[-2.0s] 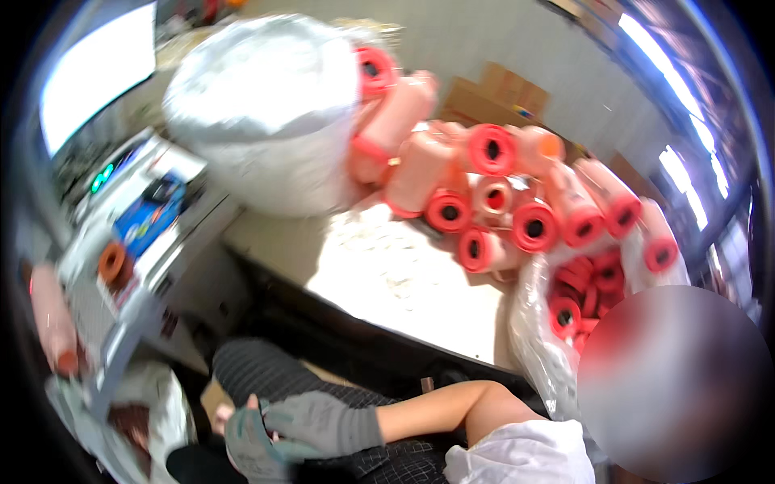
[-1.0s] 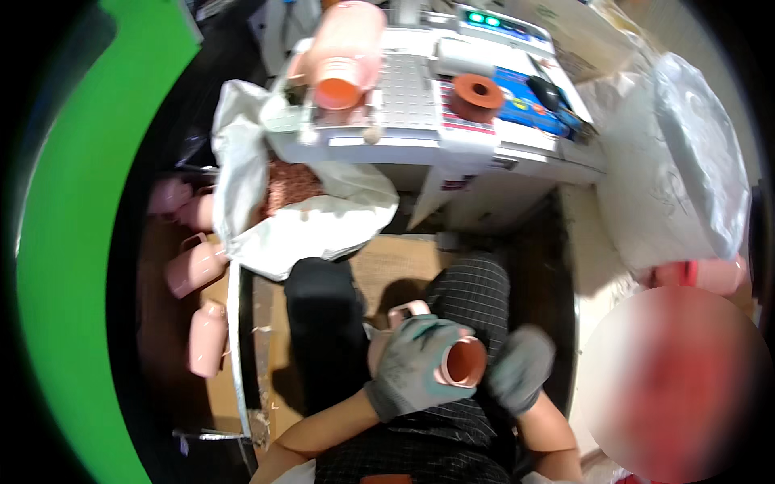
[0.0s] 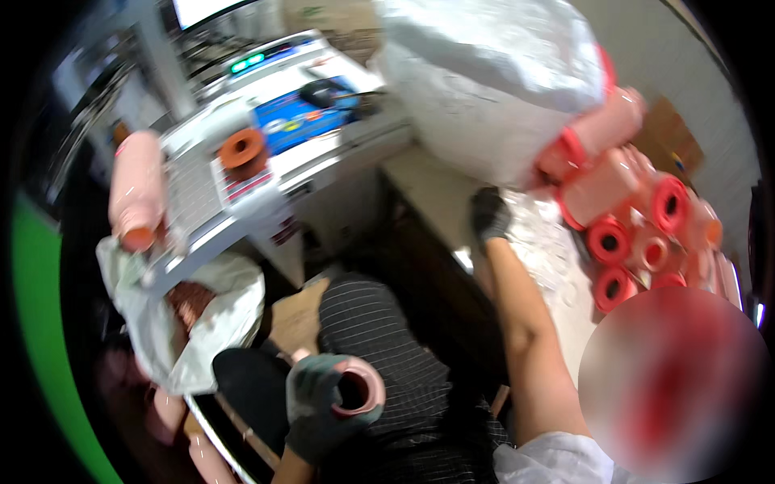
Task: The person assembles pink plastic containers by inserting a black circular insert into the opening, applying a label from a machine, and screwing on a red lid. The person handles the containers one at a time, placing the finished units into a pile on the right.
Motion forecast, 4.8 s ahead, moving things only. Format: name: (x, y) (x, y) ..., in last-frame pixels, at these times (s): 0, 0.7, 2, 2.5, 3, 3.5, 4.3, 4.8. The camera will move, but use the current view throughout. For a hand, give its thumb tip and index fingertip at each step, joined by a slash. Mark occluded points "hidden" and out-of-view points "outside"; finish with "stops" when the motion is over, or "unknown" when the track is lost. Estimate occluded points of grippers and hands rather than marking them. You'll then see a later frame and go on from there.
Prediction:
pink plastic container with handle: (343, 385) (314, 387) (315, 386) (315, 386) (315, 386) (340, 387) (346, 403) (340, 280)
white strip of labels: (274, 224) (274, 224) (274, 224) (264, 227) (258, 215) (265, 225) stops
small red barcode label: hidden hidden hidden (277, 264) hidden hidden (297, 413) (299, 255)
left hand: (373, 405)/(343, 367) (335, 407)/(316, 397) (266, 267)/(254, 257) (272, 266)/(252, 246) (286, 252)/(278, 246) (300, 379)/(303, 378) (289, 419)/(293, 418) (181, 296)/(163, 278)
right hand: (471, 195)/(475, 195) (336, 418)/(329, 390) (350, 297)/(343, 291) (299, 257)/(294, 246) (300, 257)/(293, 243) (415, 361)/(397, 375) (418, 446)/(412, 373) (426, 354)/(434, 271)

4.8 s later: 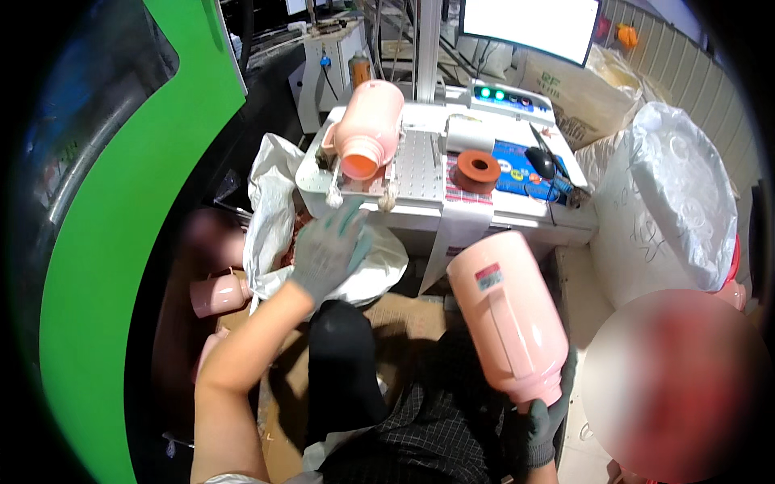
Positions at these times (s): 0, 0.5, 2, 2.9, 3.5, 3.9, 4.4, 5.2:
pink plastic container with handle: (509, 315) (428, 144) (367, 127) stops
pink plastic container with handle: (367, 127) (363, 322) (413, 409) (416, 349) (422, 365) (420, 393) (448, 407) hidden
red screw lid: hidden hidden outside (499, 342) (502, 368) (513, 419) (512, 443) hidden
left hand: (360, 238)/(357, 213) (366, 364)/(368, 353) (395, 373)/(405, 331) (358, 344)/(351, 315) (337, 340)/(359, 333) (339, 337)/(328, 315) (369, 348)/(384, 333) (479, 392)/(492, 367)
right hand: (536, 400)/(562, 349) (436, 221)/(481, 164) outside (485, 368)/(517, 335) (492, 396)/(513, 361) (591, 349)/(554, 311) (605, 391)/(589, 352) unknown

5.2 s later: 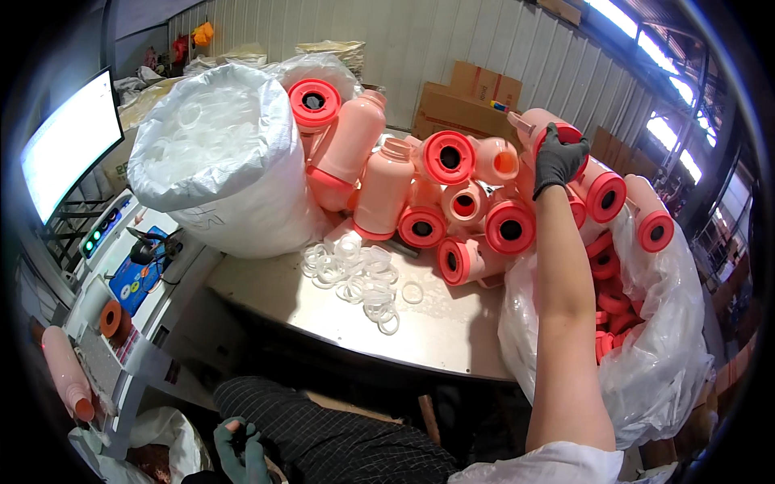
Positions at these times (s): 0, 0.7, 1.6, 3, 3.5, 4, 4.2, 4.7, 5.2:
pink plastic container with handle: (541, 136) hidden (464, 171) (464, 171) (464, 171) (464, 171) (464, 171) hidden hidden
pink plastic container with handle: outside outside outside outside (265, 482) (254, 466) (250, 463) (244, 470) (242, 474)
red screw lid: (562, 150) hidden (503, 238) stops
translucent white ring: hidden hidden hidden hidden hidden hidden (345, 327) (257, 481) hidden
right hand: (549, 124)/(583, 138) (292, 385)/(274, 360) (305, 480)/(298, 440) (293, 378)/(309, 389) (149, 446)/(131, 420) (395, 328)/(399, 323) (350, 331)/(349, 336) (262, 481)/(247, 466) outside/(253, 479)

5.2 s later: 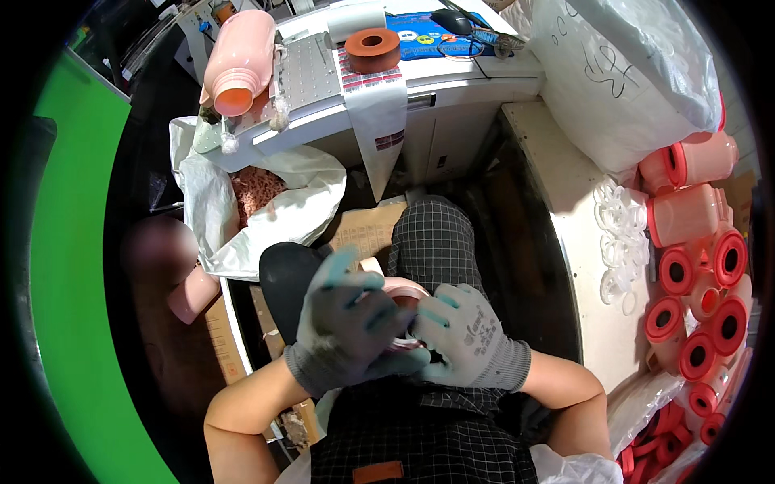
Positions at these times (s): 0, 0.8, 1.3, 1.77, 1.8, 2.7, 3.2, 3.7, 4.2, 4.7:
pink plastic container with handle: (240, 60) (240, 60) (240, 60) (240, 60) (240, 60) (240, 60) (240, 60) (240, 60) (463, 128) (263, 52)
pink plastic container with handle: (397, 309) (407, 336) (411, 333) (411, 333) (411, 333) (431, 346) (396, 309) (398, 310) (451, 125) (233, 56)
small red barcode label: hidden hidden hidden (396, 182) (396, 180) (366, 257) (347, 308) (363, 302) (439, 58) hidden
left hand: (418, 340)/(398, 317) (417, 337)/(431, 294) (387, 176)/(362, 156) (388, 183)/(377, 164) (386, 176)/(369, 156) (429, 329)/(425, 323) (338, 315)/(339, 316) (330, 314)/(318, 320) (240, 129)/(237, 120) (332, 326)/(319, 315)
right hand: (410, 363)/(409, 328) (423, 345)/(423, 325) (464, 356)/(474, 325) (410, 172)/(406, 156) (409, 170)/(405, 157) (514, 303)/(494, 293) (453, 373)/(475, 310) (454, 375)/(479, 311) (549, 209)/(550, 160) (250, 115)/(240, 60)

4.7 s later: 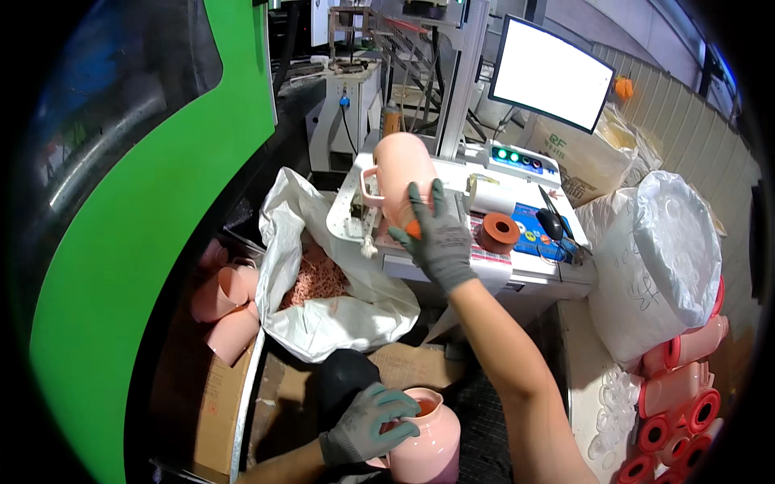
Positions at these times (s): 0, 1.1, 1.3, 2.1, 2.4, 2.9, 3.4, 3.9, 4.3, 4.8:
red screw lid: hidden hidden hidden (575, 467) (487, 435) (491, 407) (533, 386) (545, 412) (551, 422) (660, 411)
small red barcode label: hidden hidden hidden hidden (421, 408) (432, 412) (457, 433) (472, 433) (479, 436) hidden
left hand: (410, 430)/(404, 418) (392, 410)/(405, 371) (411, 400)/(421, 362) (388, 373)/(392, 351) (344, 384)/(338, 358) (388, 405)/(370, 378) (396, 420)/(381, 395) (386, 406)/(374, 387) (385, 381)/(366, 352) (492, 421)/(499, 384)
right hand: (393, 238)/(411, 189) (579, 424)/(607, 407) unknown

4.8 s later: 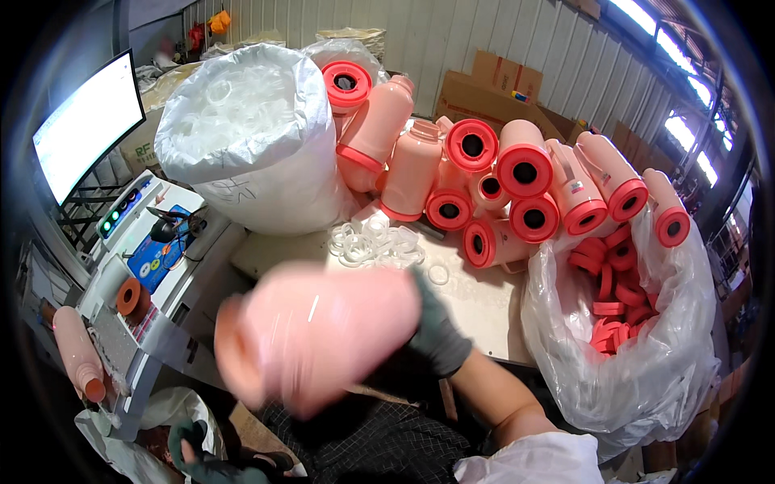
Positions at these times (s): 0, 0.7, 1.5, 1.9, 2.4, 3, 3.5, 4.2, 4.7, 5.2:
pink plastic container with handle: outside outside outside outside (206, 467) (257, 457) (266, 463) (280, 473) (269, 454) (263, 453)
red screw lid: (369, 248) (485, 65) hidden hidden hidden hidden hidden hidden hidden hidden
translucent white ring: hidden hidden hidden hidden hidden hidden hidden hidden (424, 295) (290, 365)
left hand: (241, 441)/(194, 428) (256, 449)/(229, 437) outside outside outside (321, 454)/(293, 429) (329, 444)/(300, 420) (305, 472)/(265, 457) (289, 469)/(248, 443) (288, 460)/(243, 444)
right hand: (422, 271)/(391, 267) (440, 61)/(488, 57) (284, 411)/(264, 397) (266, 406)/(253, 394) (208, 434)/(200, 402) (326, 479)/(310, 456) (340, 469)/(333, 444) (191, 448)/(173, 433) (415, 303)/(420, 297) (304, 358)/(295, 345)

